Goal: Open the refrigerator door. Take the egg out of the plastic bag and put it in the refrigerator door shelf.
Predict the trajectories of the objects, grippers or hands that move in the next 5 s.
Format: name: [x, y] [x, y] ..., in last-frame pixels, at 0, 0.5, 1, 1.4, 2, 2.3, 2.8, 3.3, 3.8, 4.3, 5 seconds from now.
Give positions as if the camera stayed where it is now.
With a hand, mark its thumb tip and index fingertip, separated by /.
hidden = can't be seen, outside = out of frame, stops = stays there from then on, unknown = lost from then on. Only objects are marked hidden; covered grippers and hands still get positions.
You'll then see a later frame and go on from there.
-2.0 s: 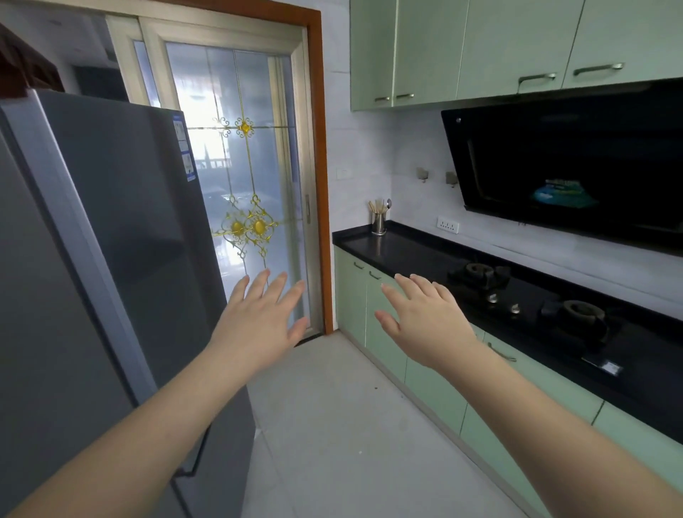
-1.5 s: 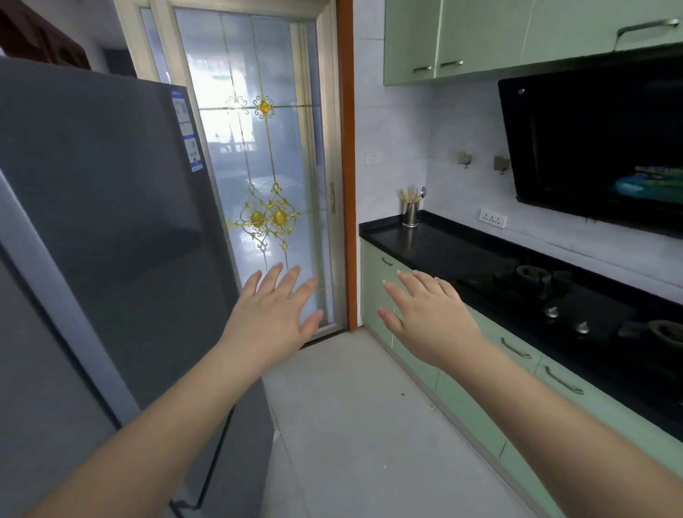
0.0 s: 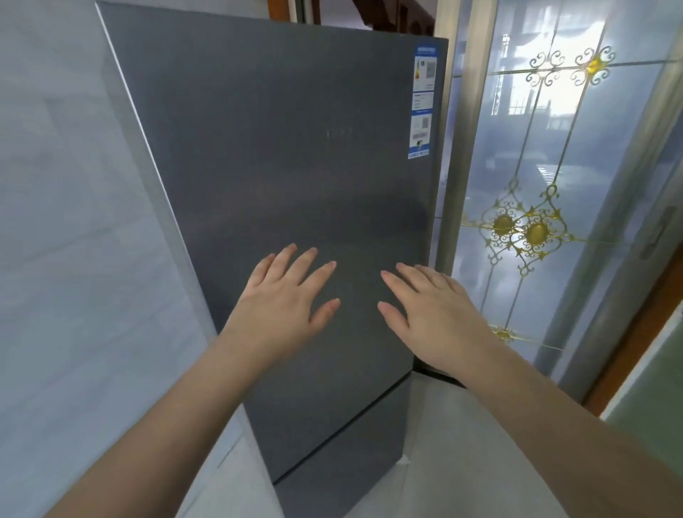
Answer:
gray upper refrigerator door: [315, 219] [315, 219] [315, 219] [315, 219] [325, 276] [320, 286] [373, 304] [422, 328] [487, 320] [599, 306] [597, 247]
left hand: [336, 298]/[326, 263] [298, 290]/[276, 270] [253, 301]/[225, 286] [196, 295]/[161, 281] [222, 261]/[195, 275] [222, 263]/[198, 279] [252, 295]/[226, 311] [381, 342]/[350, 349] [444, 373]/[409, 362] [527, 405]/[525, 360] [552, 333]/[563, 284]
right hand: [382, 299]/[383, 264] [333, 267]/[314, 245] [280, 273]/[257, 248] [200, 252]/[149, 213] [209, 241]/[165, 210] [205, 233]/[169, 206] [219, 234]/[197, 226] [377, 262]/[348, 265] [577, 336]/[545, 322] outside [638, 331]/[629, 296]

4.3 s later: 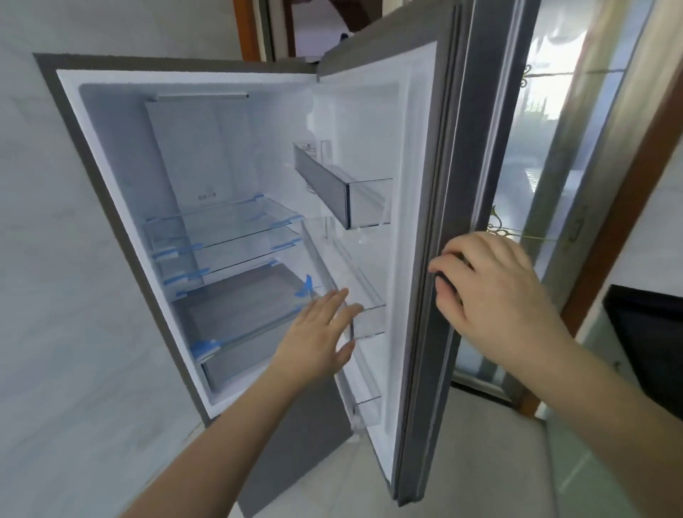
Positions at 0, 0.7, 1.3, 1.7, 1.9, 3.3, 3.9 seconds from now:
gray upper refrigerator door: [384, 262] [429, 225] [428, 211] [414, 208] [408, 202] [375, 217] [375, 217]
left hand: [353, 344]/[356, 310] [410, 299]/[417, 258] [416, 271]/[429, 243] [423, 271]/[430, 240] [419, 274]/[427, 240] [434, 346]/[450, 317] outside/[536, 475]
right hand: [446, 279]/[442, 269] [451, 291]/[451, 264] [459, 286]/[472, 259] [463, 284]/[479, 251] [461, 285]/[479, 249] [477, 375]/[524, 350] outside

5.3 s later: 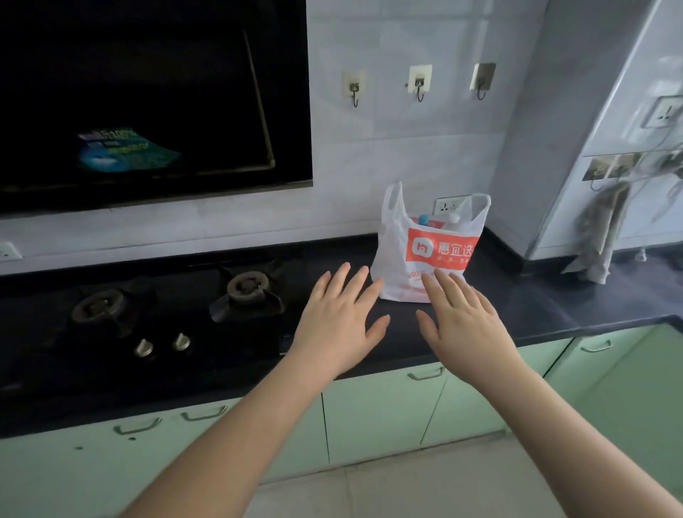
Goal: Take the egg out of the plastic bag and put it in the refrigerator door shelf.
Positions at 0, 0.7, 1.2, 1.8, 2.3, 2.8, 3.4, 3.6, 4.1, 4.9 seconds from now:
white and red plastic bag: [427, 254] [427, 254] [427, 254] [427, 254] [427, 254] [430, 254] [426, 262] [426, 267] [424, 273] [421, 291]
left hand: [387, 315]/[379, 274] [442, 268]/[436, 238] [459, 249]/[451, 223] [437, 228]/[429, 210] [435, 213]/[436, 198] [418, 224]/[419, 201] [412, 243]/[400, 205] [411, 245]/[388, 209] [407, 256]/[383, 234] [404, 266]/[371, 252]
right hand: [421, 310]/[430, 280] [476, 266]/[481, 245] [483, 244]/[482, 227] [451, 226]/[453, 213] [451, 218]/[453, 204] [442, 217]/[444, 198] [445, 235]/[453, 206] [446, 239]/[456, 215] [448, 237]/[446, 238] [453, 272]/[457, 261]

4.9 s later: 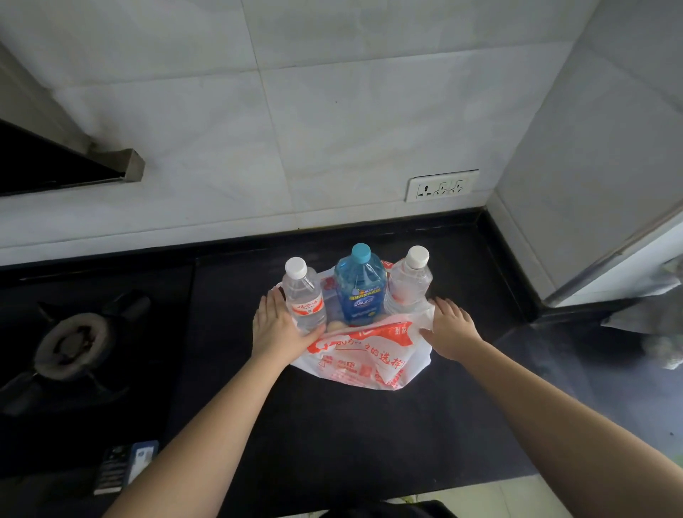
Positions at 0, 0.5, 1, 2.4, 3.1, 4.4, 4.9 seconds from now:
light brown egg: [336, 327] [336, 327] [336, 327] hidden [338, 324] [299, 348] [246, 375]
light brown egg: hidden hidden [384, 327] hidden [387, 321] [374, 348] [326, 366]
left hand: [328, 326]/[281, 287] [331, 349]/[325, 311] [337, 367]/[331, 353] [353, 344]/[352, 328] [341, 351]/[347, 330] [304, 343]/[312, 328] [237, 372]/[260, 352]
right hand: [417, 325]/[429, 298] [389, 340]/[388, 317] [387, 357]/[395, 346] [377, 340]/[372, 321] [379, 349]/[377, 327] [375, 337]/[367, 330] [326, 348]/[319, 344]

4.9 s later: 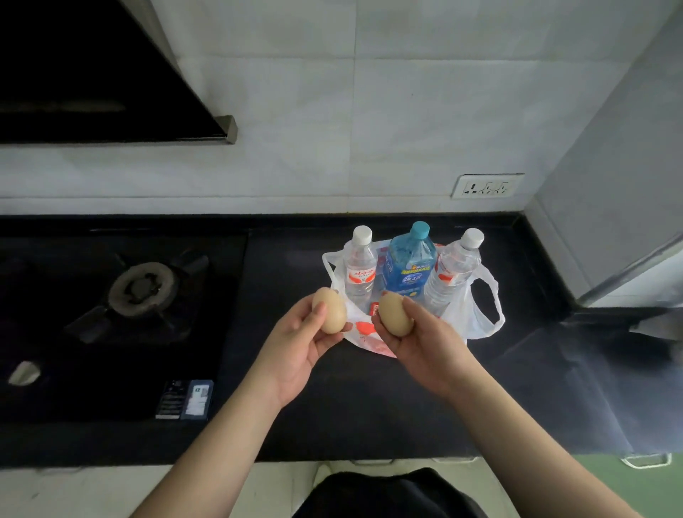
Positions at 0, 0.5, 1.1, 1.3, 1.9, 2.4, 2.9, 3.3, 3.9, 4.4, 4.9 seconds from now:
light brown egg: [330, 310] [341, 394] outside outside hidden hidden hidden hidden hidden hidden hidden
light brown egg: [395, 314] [424, 360] outside outside hidden hidden hidden hidden hidden hidden hidden
left hand: [327, 303]/[337, 296] [328, 382]/[350, 368] outside outside unknown
right hand: [396, 298]/[385, 298] [425, 340]/[400, 338] outside outside unknown

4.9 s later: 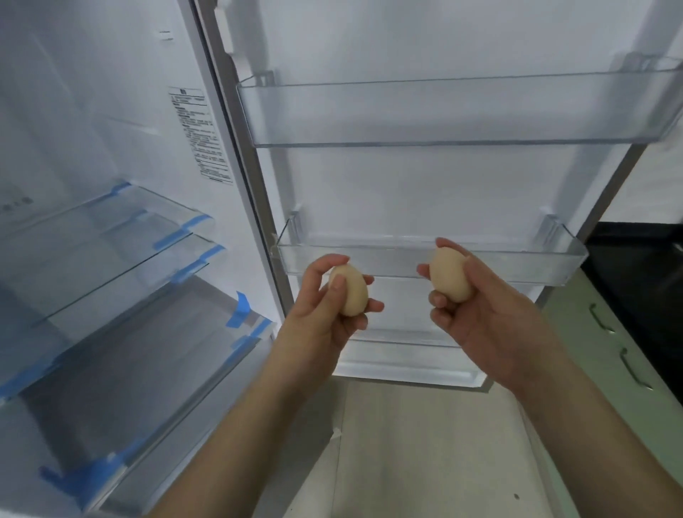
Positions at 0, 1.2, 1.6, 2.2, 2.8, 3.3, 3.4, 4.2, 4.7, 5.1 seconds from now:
light brown egg: [348, 290] [376, 229] [386, 242] stops
light brown egg: [451, 274] [417, 238] [412, 245] stops
left hand: [345, 276]/[355, 264] [386, 246]/[390, 212] [390, 245]/[390, 232] [398, 240]/[388, 217] [371, 236]/[368, 216] [367, 264]/[367, 233] [378, 273]/[374, 237] [479, 425]/[458, 360] outside/[446, 426] unknown
right hand: [463, 259]/[434, 241] [405, 244]/[399, 220] [402, 250]/[397, 229] [400, 231]/[406, 220] [427, 230]/[427, 214] [417, 263]/[426, 244] [428, 275]/[436, 254] [555, 460]/[552, 409] outside unknown

